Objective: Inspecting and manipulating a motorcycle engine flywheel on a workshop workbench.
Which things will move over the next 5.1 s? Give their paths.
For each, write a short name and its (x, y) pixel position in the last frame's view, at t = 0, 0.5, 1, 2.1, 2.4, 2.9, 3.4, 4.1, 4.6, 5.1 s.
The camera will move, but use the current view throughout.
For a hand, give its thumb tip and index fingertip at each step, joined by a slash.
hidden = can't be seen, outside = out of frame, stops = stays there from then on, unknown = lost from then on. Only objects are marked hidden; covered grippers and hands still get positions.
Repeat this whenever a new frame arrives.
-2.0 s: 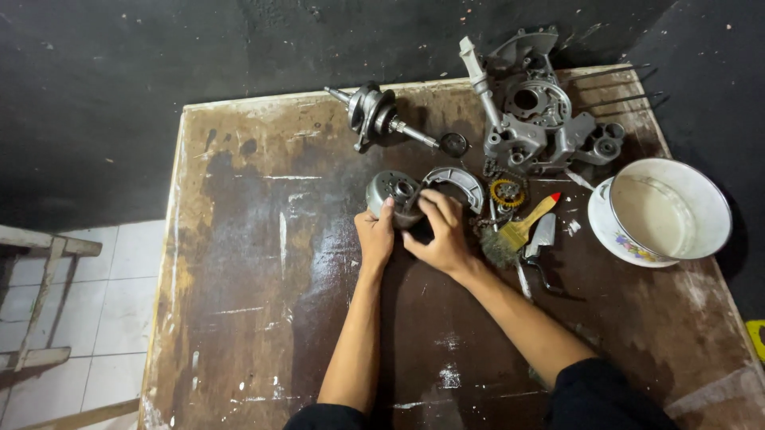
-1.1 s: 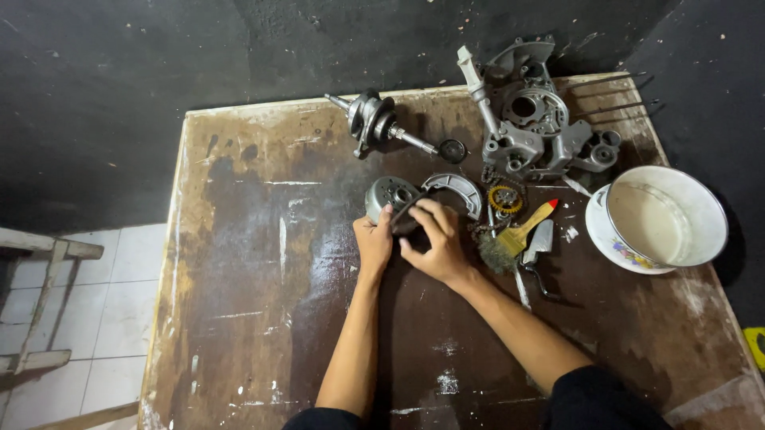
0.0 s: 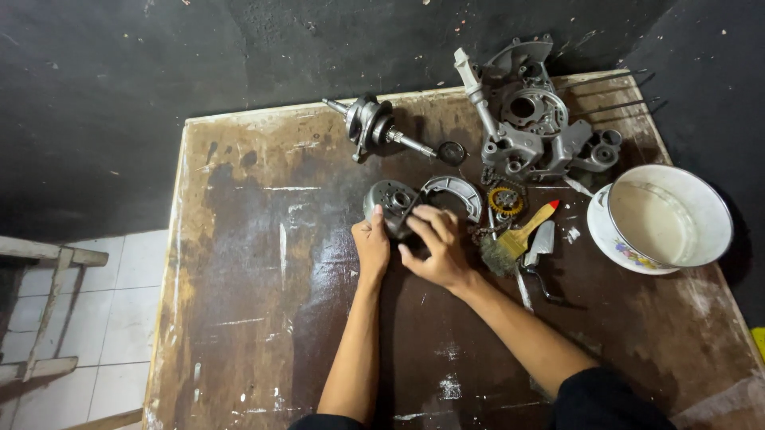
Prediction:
dark folded sandpaper: (405, 219) (414, 213) (403, 223) (397, 239) (406, 231) (404, 228) (406, 229) (406, 229) (395, 240) (406, 228)
right hand: (403, 247)/(410, 221) (408, 239)/(419, 207) (403, 250)/(408, 224) (400, 259)/(400, 237) (406, 251)/(410, 229) (402, 254)/(406, 226) (405, 250)/(410, 229) (405, 249)/(411, 228) (402, 258)/(400, 237) (405, 249)/(410, 226)

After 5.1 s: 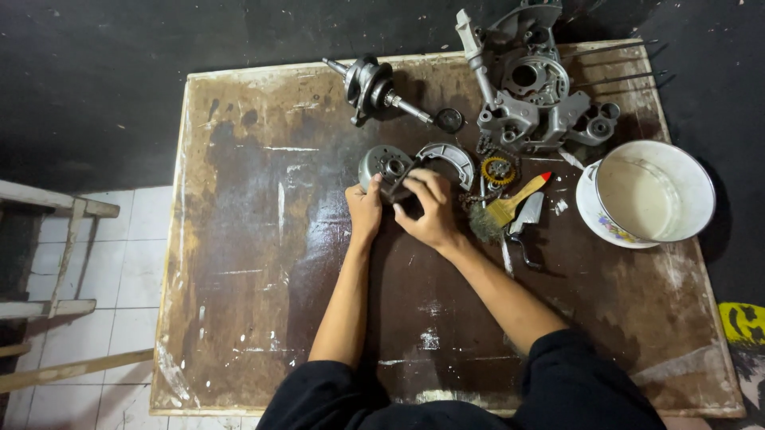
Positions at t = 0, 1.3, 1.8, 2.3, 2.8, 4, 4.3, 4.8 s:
dark folded sandpaper: (400, 185) (395, 194) (405, 184) (392, 200) (408, 180) (390, 193) (392, 198) (413, 179)
left hand: (377, 177)/(384, 190) (377, 176)/(385, 189) (377, 177)/(385, 189) (376, 178)/(385, 191) (377, 176)/(384, 192) (379, 176)/(387, 187) (385, 182)/(393, 189) (370, 177)/(378, 204)

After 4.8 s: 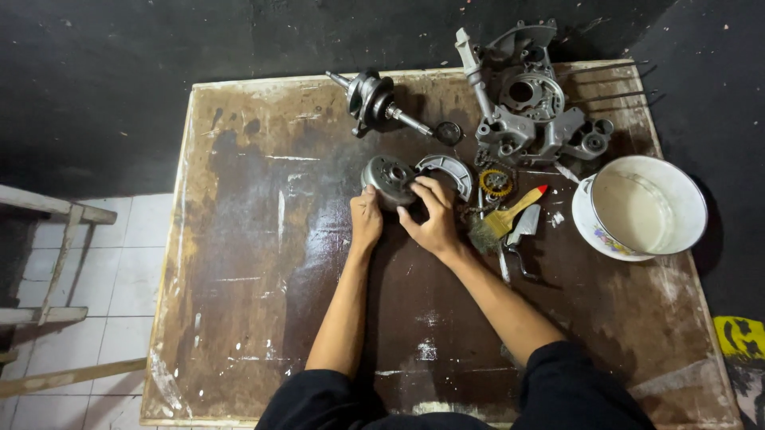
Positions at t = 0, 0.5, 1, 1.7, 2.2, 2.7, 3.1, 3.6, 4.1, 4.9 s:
dark folded sandpaper: (412, 189) (397, 195) (407, 193) (406, 193) (389, 209) (410, 190) (410, 191) (399, 200) (402, 198) (403, 195)
left hand: (370, 187)/(378, 214) (373, 186)/(388, 192) (387, 192)/(387, 182) (368, 184)/(383, 200) (374, 187)/(387, 193) (382, 189)/(387, 190) stops
right hand: (401, 210)/(412, 186) (396, 220)/(403, 191) (401, 212)/(412, 186) (403, 211)/(410, 192) (392, 228)/(397, 205) (399, 211)/(414, 188) (400, 212)/(413, 187) (399, 220)/(405, 199) (401, 216)/(407, 198) (401, 213)/(409, 194)

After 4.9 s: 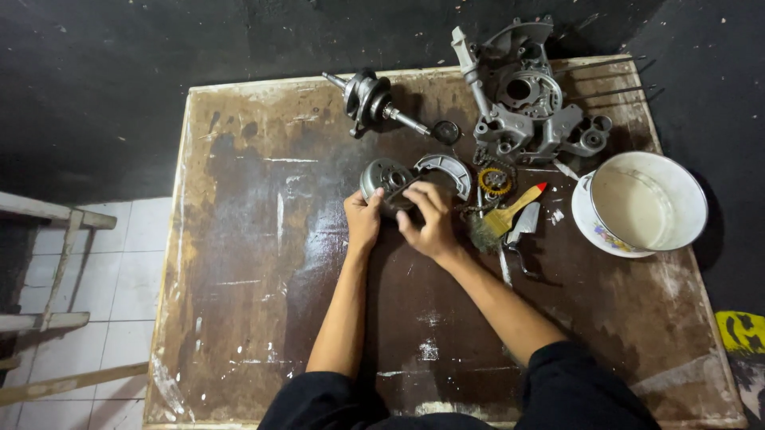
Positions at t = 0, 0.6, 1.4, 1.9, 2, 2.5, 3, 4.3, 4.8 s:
dark folded sandpaper: (402, 196) (400, 198) (408, 191) (408, 182) (409, 183) (409, 187) (408, 193) (399, 187) (405, 190)
right hand: (400, 214)/(407, 194) (399, 216)/(404, 199) (399, 213)/(410, 191) (392, 217)/(409, 183) (394, 215)/(410, 185) (393, 220)/(409, 185) (396, 218)/(409, 192) (393, 228)/(403, 192) (393, 215)/(412, 180)

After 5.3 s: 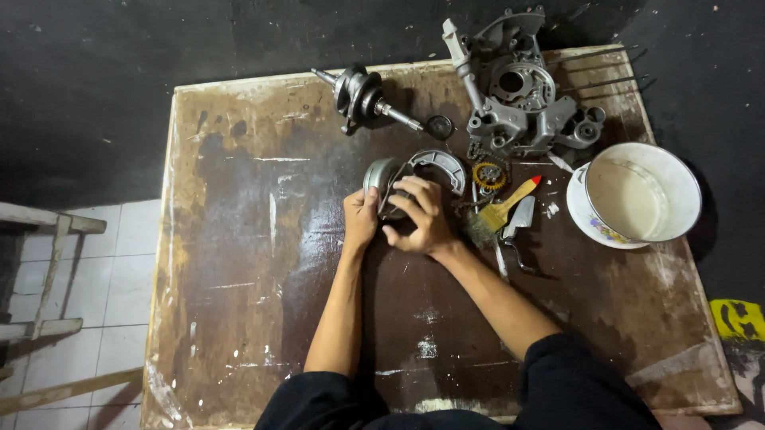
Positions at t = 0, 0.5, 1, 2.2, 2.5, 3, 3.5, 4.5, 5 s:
dark folded sandpaper: (391, 191) (394, 188) (394, 186) (400, 193) (395, 198) (394, 203) (393, 195) (381, 192) (375, 183)
left hand: (374, 189)/(381, 204) (371, 186)/(386, 195) (370, 185)/(384, 196) (359, 179)/(379, 189) (359, 179)/(376, 194) (358, 181)/(375, 194) (359, 181)/(375, 195) (364, 184)/(379, 199) (366, 188)/(381, 199)
right hand: (384, 227)/(392, 198) (389, 222)/(396, 194) (393, 203)/(401, 173) (393, 207)/(401, 186) (392, 213)/(399, 195) (391, 216)/(397, 199) (400, 203)/(399, 190) (387, 221)/(389, 192) (377, 217)/(383, 182)

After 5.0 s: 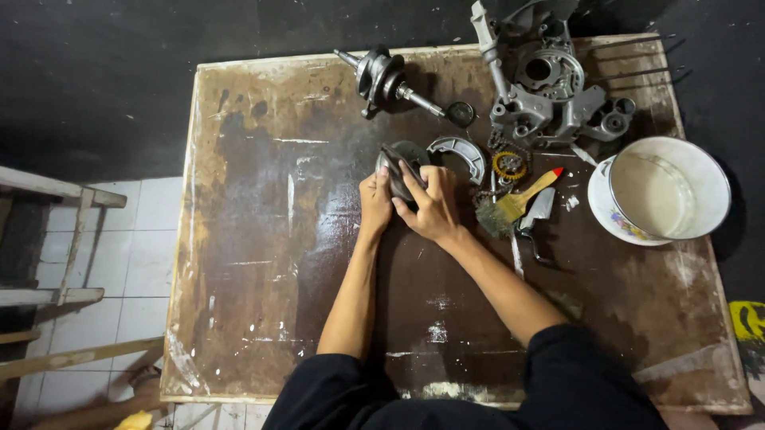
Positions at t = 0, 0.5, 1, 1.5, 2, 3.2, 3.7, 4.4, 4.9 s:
dark folded sandpaper: (393, 165) (397, 168) (392, 166) (392, 166) (400, 175) (400, 175) (398, 170) (442, 159) (401, 181)
right hand: (393, 199)/(401, 163) (400, 206)/(403, 173) (392, 201)/(400, 163) (395, 201)/(398, 170) (408, 203)/(408, 190) (402, 207)/(403, 181) (400, 196)/(400, 173) (449, 177)/(451, 175) (406, 207)/(402, 185)

